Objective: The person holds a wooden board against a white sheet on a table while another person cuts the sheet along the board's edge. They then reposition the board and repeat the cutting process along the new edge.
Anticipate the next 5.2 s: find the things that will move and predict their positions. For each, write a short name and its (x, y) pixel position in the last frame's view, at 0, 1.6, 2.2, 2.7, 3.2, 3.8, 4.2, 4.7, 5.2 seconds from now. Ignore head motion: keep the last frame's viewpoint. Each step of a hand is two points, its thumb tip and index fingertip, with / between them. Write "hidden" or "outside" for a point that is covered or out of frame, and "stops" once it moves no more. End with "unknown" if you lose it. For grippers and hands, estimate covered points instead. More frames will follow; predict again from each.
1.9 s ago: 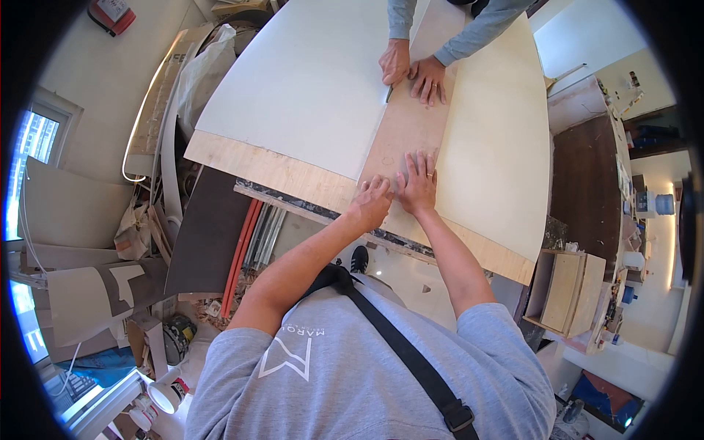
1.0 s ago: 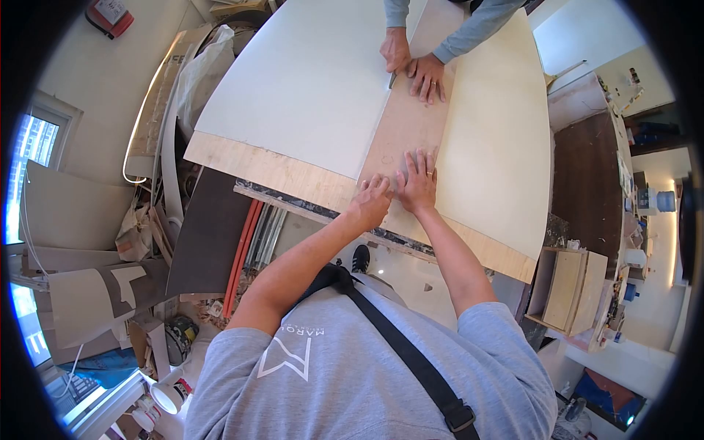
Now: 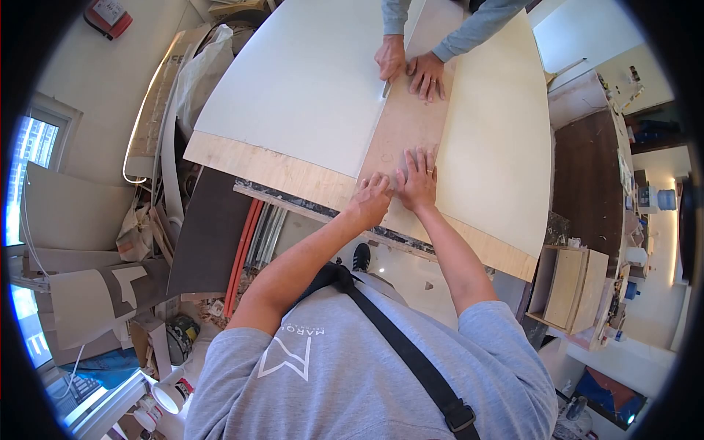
long wooden board: (415, 111) (415, 110) (416, 102) (418, 92) (409, 95) stops

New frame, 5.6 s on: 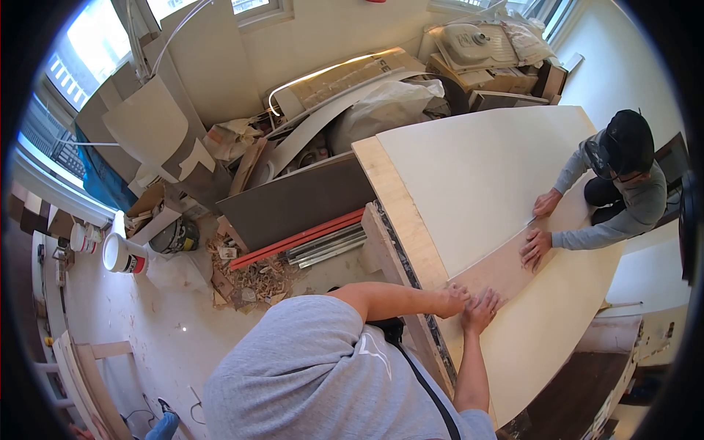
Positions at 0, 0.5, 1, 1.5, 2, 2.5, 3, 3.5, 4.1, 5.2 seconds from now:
long wooden board: (524, 252) (524, 252) (529, 252) (536, 258) (550, 263) (547, 263) (545, 259) (531, 268) (532, 263) (538, 256)
left hand: (445, 315)/(462, 303) (445, 315)/(464, 303) (445, 314)/(457, 306) (444, 312)/(461, 306) (476, 302)/(482, 297) (477, 301)/(486, 294) stops

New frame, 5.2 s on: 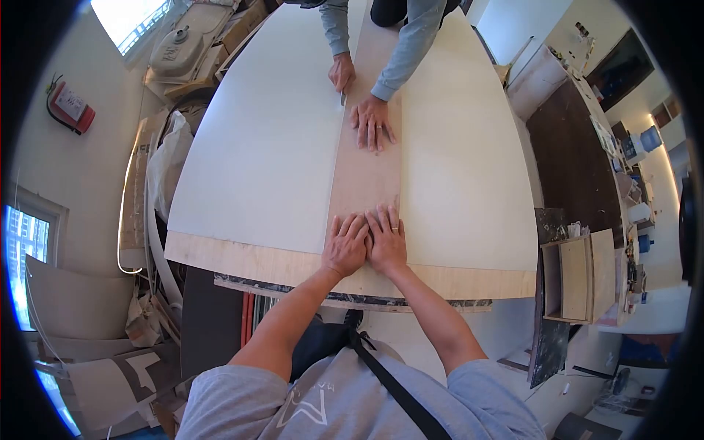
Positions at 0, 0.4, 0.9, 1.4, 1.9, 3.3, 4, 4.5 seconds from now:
long wooden board: (371, 134) (372, 137) (373, 141) (374, 143) (364, 145) (360, 127) (360, 102) (360, 106)
left hand: (365, 239)/(368, 222) (365, 239)/(367, 224) (365, 239)/(367, 224) (364, 240)/(367, 224) (211, 221)/(193, 216) (166, 218)/(169, 228) stops

